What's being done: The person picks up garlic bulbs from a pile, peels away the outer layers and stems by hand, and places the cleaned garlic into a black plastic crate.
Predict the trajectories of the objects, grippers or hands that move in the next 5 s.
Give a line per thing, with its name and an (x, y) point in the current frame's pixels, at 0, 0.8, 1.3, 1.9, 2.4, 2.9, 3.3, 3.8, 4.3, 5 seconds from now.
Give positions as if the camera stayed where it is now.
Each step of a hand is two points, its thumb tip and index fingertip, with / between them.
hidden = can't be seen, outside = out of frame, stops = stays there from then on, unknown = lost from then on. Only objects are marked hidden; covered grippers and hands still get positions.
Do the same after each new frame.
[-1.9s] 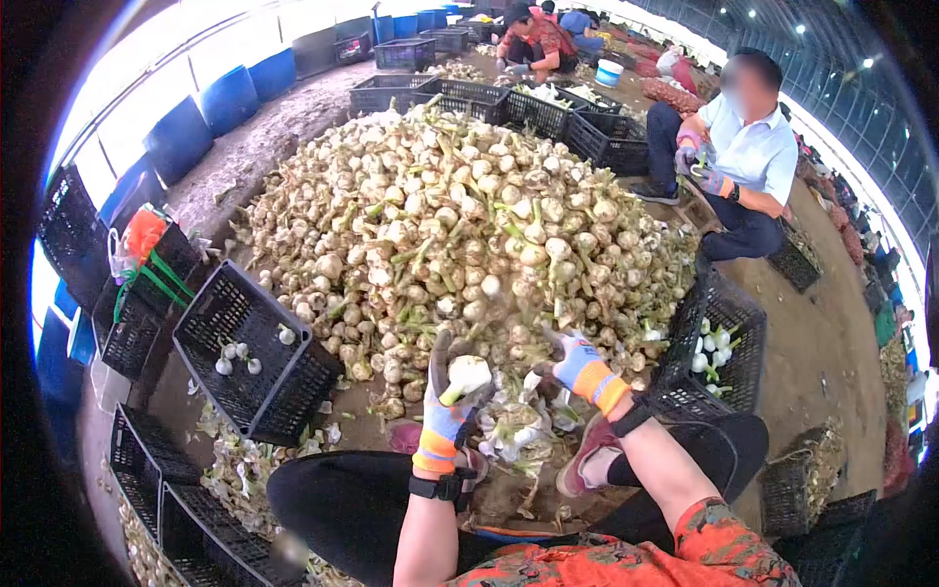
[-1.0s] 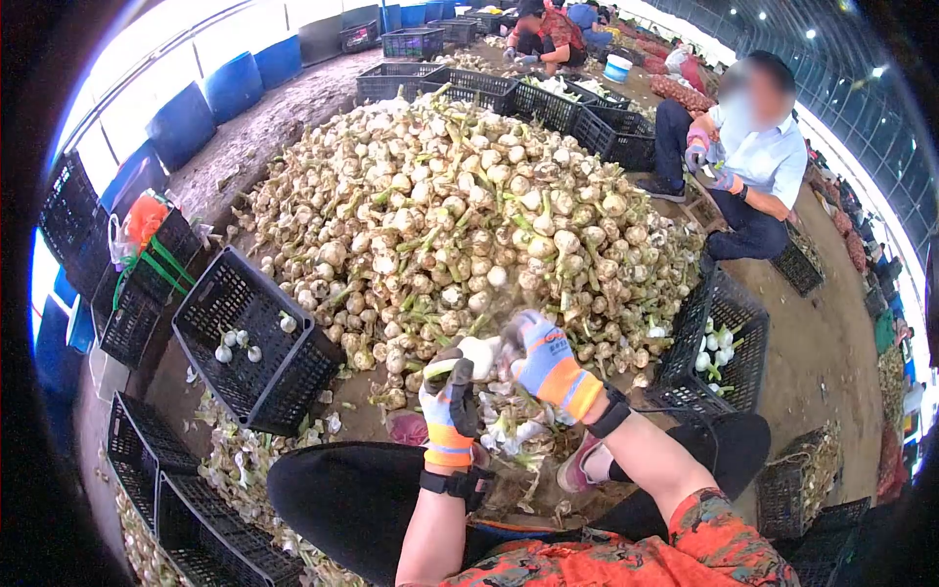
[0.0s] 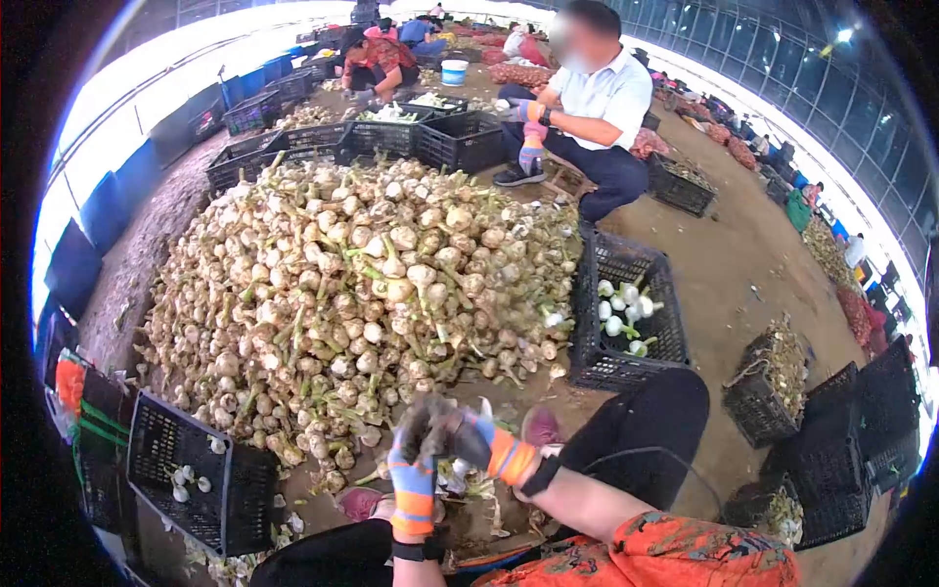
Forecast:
garlic bulb with long green stem: hidden (379, 470) (379, 470) (383, 474) (400, 487) (357, 447) (359, 444) (350, 442) (353, 440) (353, 450)
left hand: (425, 442)/(418, 417) (418, 443)/(411, 437) (285, 472)/(284, 471) (319, 477)/(305, 471) (348, 471)/(330, 468) (361, 454)/(343, 440) (376, 450)/(343, 436) (371, 448)/(337, 436) (367, 451)/(335, 433) (369, 448)/(351, 429)
right hand: (461, 397)/(436, 403) (420, 428)/(392, 446) (359, 415)/(349, 418) (381, 469)/(381, 460) (396, 472)/(398, 465) (372, 453)/(362, 446) (367, 432)/(363, 428) (375, 439)/(363, 428) (393, 426)/(379, 413) (387, 433)/(374, 420)

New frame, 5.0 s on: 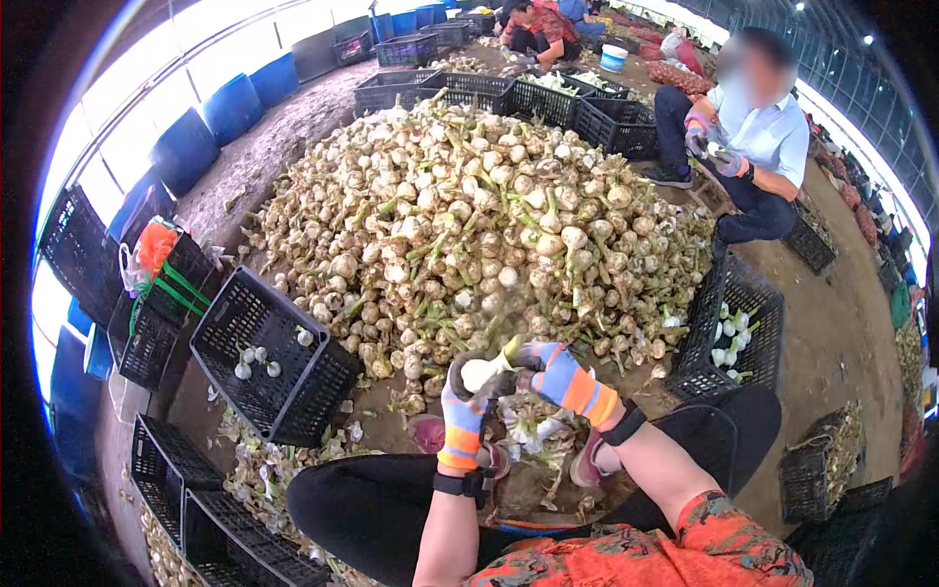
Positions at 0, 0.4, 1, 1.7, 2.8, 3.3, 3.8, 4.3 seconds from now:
garlic bulb with long green stem: (478, 374) (501, 392) (485, 379) (489, 373) (469, 357) (420, 349) (430, 344) (266, 312)
left hand: (495, 376)/(482, 354) (521, 412)/(505, 360) (490, 385)/(473, 357) (493, 380)/(474, 355) (457, 367)/(461, 350) (407, 367)/(414, 350) (427, 363)/(423, 351) (327, 349)/(337, 326)
right hand: (518, 368)/(508, 352) (562, 339)/(559, 329) (538, 349)/(532, 338) (511, 372)/(513, 346) (503, 349)/(498, 339) (540, 378)/(542, 375) (459, 341)/(450, 338) (496, 384)/(496, 378)

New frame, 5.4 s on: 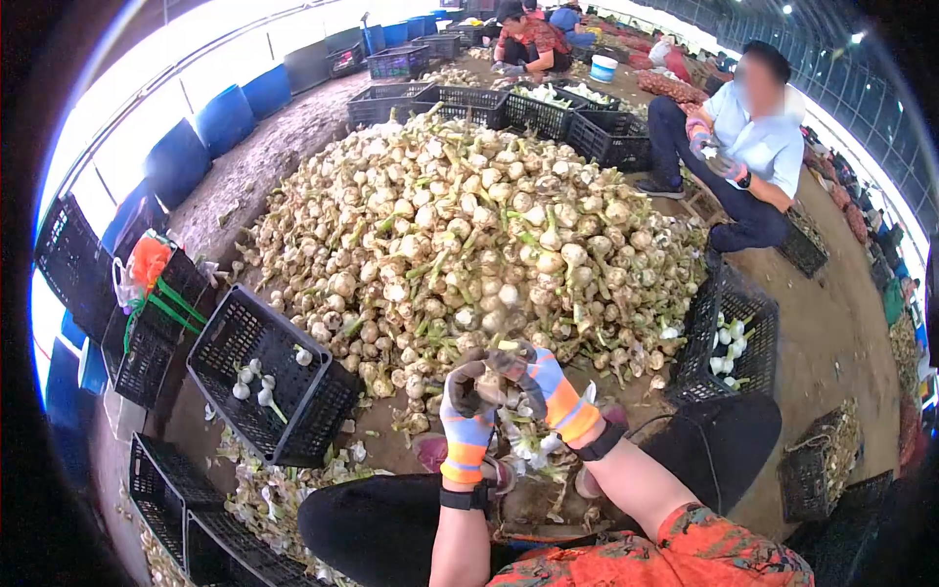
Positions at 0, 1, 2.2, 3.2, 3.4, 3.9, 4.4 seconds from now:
left hand: (497, 391)/(476, 365) (512, 397)/(486, 371) (511, 397)/(495, 365) (518, 398)/(501, 364) (509, 395)/(490, 366) (493, 392)/(488, 375) (484, 394)/(482, 377)
right hand: (506, 361)/(496, 348) (526, 378)/(513, 363) (536, 368)/(541, 348) (534, 392)/(527, 360) (533, 388)/(530, 355) (542, 378)/(548, 358) (530, 376)/(522, 363)

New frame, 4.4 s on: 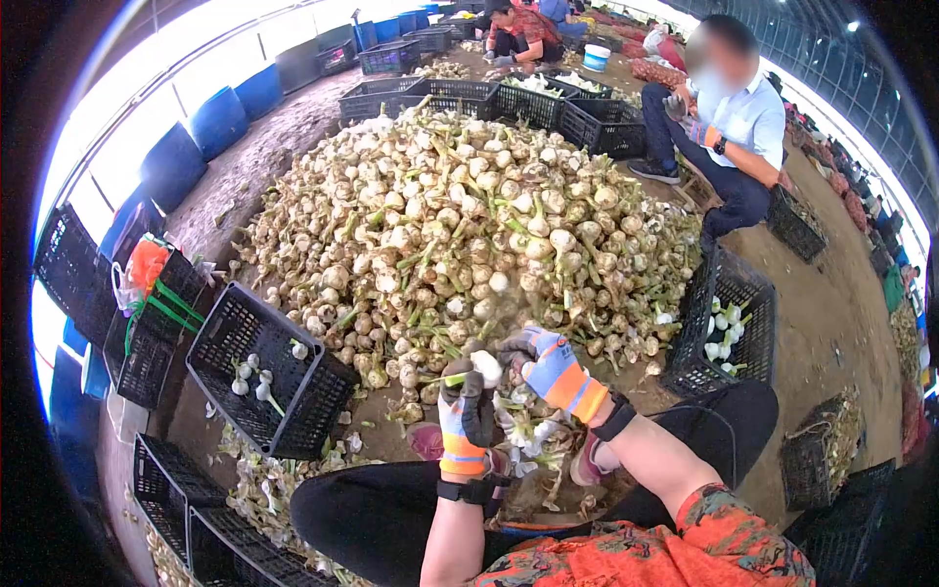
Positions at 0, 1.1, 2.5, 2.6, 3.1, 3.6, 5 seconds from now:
left hand: (467, 378)/(465, 361) (458, 378)/(455, 359) (493, 382)/(470, 357) (495, 383)/(471, 357) (488, 376)/(480, 353) (501, 380)/(486, 356) (506, 383)/(486, 355)
right hand: (515, 360)/(506, 348) (527, 348)/(531, 324) (483, 363)/(481, 353) (486, 365)/(483, 355) (525, 365)/(517, 338) (525, 364)/(515, 350) (503, 377)/(497, 358)

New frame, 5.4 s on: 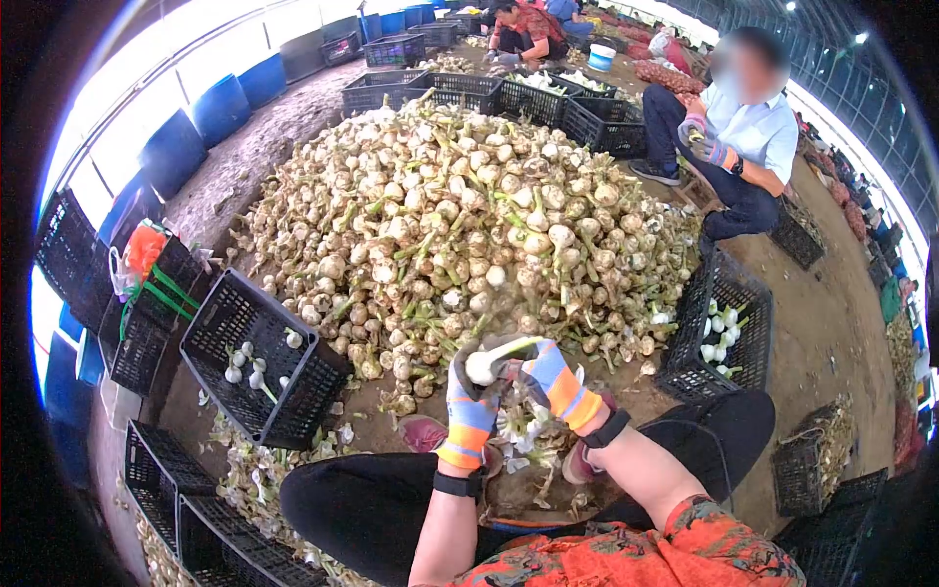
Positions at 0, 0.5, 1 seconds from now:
left hand: (499, 375)/(478, 345) (485, 369)/(477, 348) (516, 384)/(484, 347)
right hand: (503, 368)/(498, 347) (499, 371)/(494, 348) (529, 368)/(507, 347)

